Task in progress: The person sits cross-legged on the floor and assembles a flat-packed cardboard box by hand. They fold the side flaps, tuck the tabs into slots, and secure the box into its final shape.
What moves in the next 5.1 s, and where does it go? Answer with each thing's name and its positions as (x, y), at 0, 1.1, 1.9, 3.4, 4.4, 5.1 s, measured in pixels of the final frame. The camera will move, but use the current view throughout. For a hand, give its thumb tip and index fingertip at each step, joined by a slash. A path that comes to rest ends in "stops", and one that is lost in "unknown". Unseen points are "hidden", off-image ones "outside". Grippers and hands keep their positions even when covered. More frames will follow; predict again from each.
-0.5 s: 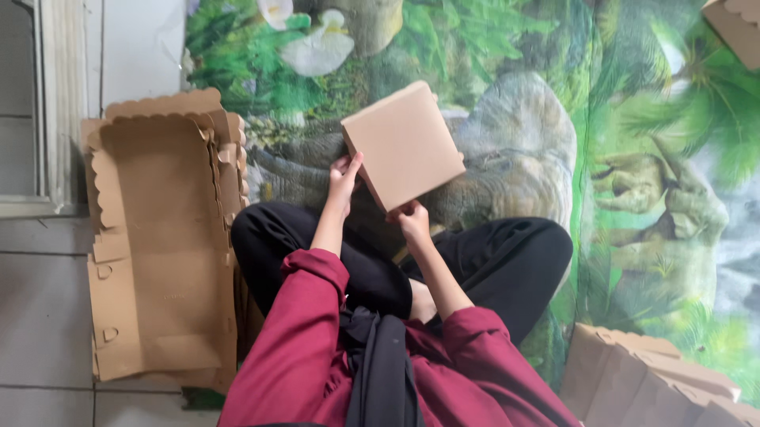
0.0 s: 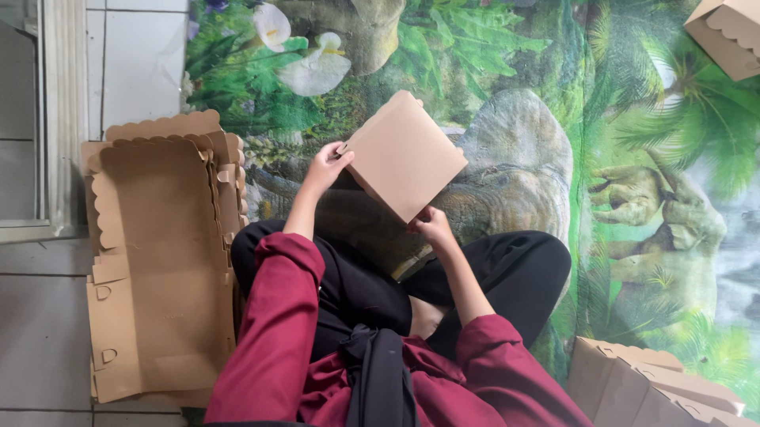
square brown cardboard box: (404, 158) (405, 145) (395, 142) (399, 141) (393, 150) (514, 215)
left hand: (356, 153)/(343, 144) (363, 203)/(358, 154) (367, 185)/(343, 157) (362, 175)/(349, 158) (363, 174)/(352, 175) (311, 218)/(315, 215)
right hand: (410, 220)/(409, 215) (417, 197)/(437, 161) (409, 197)/(427, 158) (442, 172)/(442, 168) (432, 178)/(438, 175) (577, 294)/(577, 260)

